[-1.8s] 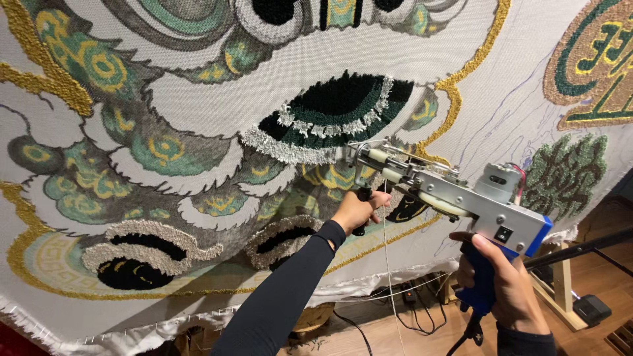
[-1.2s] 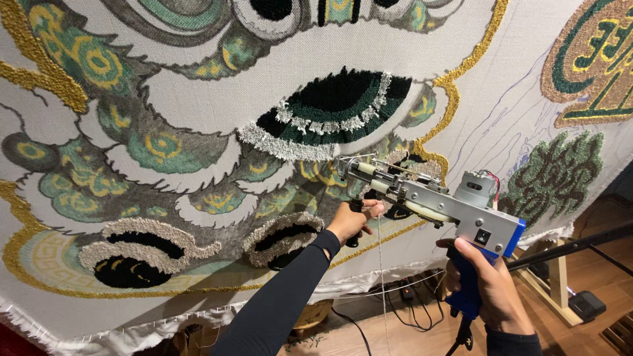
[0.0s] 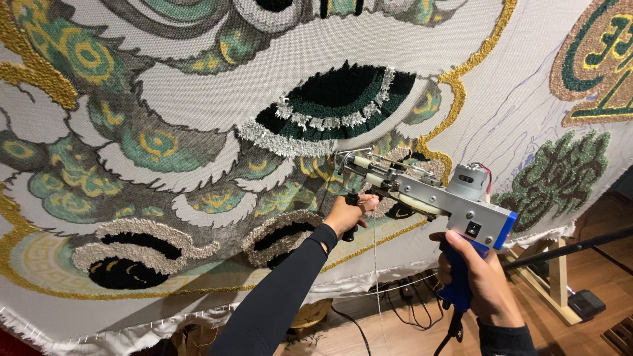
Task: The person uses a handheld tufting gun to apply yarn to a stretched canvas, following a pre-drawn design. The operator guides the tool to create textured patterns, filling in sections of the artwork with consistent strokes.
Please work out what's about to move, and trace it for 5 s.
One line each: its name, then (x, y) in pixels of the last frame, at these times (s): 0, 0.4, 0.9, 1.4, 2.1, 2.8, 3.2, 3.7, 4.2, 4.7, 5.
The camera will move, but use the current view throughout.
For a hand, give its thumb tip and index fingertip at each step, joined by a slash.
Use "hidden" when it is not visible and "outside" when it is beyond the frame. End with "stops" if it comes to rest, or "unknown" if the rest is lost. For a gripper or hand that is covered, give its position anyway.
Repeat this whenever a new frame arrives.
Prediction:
silver and blue tufting gun: (442, 203) (431, 198) (422, 198) (416, 194) (422, 191) (466, 203) (482, 210) (459, 216) (451, 213) (430, 204) (419, 199)
left hand: (376, 201)/(376, 199) (369, 199)/(369, 200) (359, 196)/(359, 196) (351, 184)/(342, 195) (356, 181)/(352, 185) (392, 195)/(392, 198) (401, 199)/(402, 195) (385, 214)/(385, 216) (380, 210)/(381, 207) (367, 200)/(366, 198) (356, 195)/(359, 195)
right hand: (451, 235)/(446, 245) (434, 231)/(434, 232) (417, 230)/(419, 233) (410, 226)/(409, 234) (418, 219)/(413, 228) (476, 241)/(470, 249) (493, 252)/(482, 256) (468, 252)/(461, 258) (457, 245)/(451, 254) (423, 237)/(421, 242) (410, 231)/(410, 240)

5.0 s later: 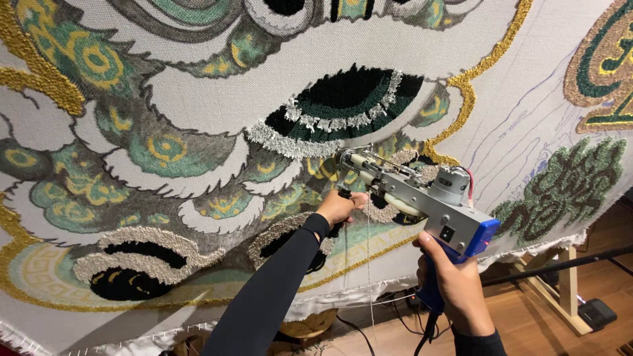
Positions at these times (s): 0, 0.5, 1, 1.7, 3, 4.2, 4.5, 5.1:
silver and blue tufting gun: (429, 203) (431, 197) (436, 193) (491, 201) (457, 208) (436, 192) (437, 192) (483, 202)
left hand: (364, 197)/(366, 198) (365, 187)/(364, 186) (371, 184)/(368, 180) (410, 198)/(409, 198) (392, 205)/(391, 205) (374, 183)/(373, 181) (376, 182)/(373, 178) (405, 195)/(406, 199)
right hand: (423, 236)/(422, 244) (427, 228)/(423, 241) (432, 226)/(426, 235) (508, 243)/(493, 247) (470, 247)/(463, 253) (434, 224)/(432, 233) (438, 222)/(433, 230) (502, 242)/(492, 251)

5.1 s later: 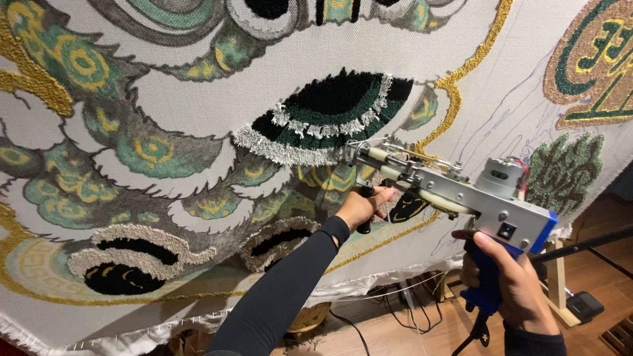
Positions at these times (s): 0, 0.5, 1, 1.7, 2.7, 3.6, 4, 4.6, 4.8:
silver and blue tufting gun: (465, 198) (459, 210) (452, 206) (429, 199) (419, 186) (480, 191) (467, 179) (375, 156) (377, 138)
left hand: (390, 193)/(393, 197) (385, 204)/(389, 205) (379, 209)/(382, 208) (369, 202)/(368, 204) (351, 174)/(346, 186) (396, 189)/(401, 190) (382, 189)/(386, 184) (311, 197)/(316, 194) (317, 188)/(324, 180)
right hand: (481, 236)/(472, 246) (472, 248)/(466, 255) (462, 242)/(458, 249) (431, 233)/(432, 238) (415, 216)/(412, 227) (502, 229)/(494, 251) (515, 204)/(471, 220) (493, 146)/(420, 162) (455, 177)/(409, 184)

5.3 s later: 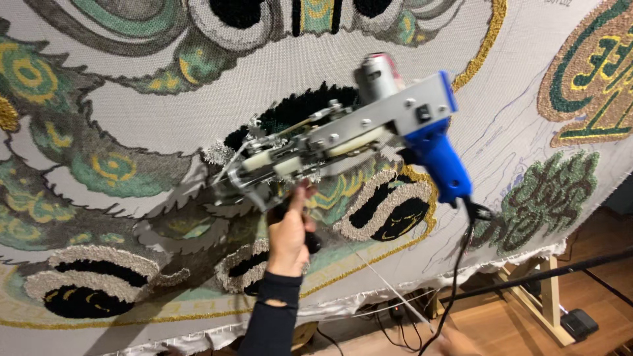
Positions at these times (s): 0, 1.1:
silver and blue tufting gun: (356, 129) (324, 205)
left hand: (298, 191)/(306, 184) (264, 260)/(275, 258)
right hand: (350, 353)/(351, 352) (422, 169)/(408, 167)

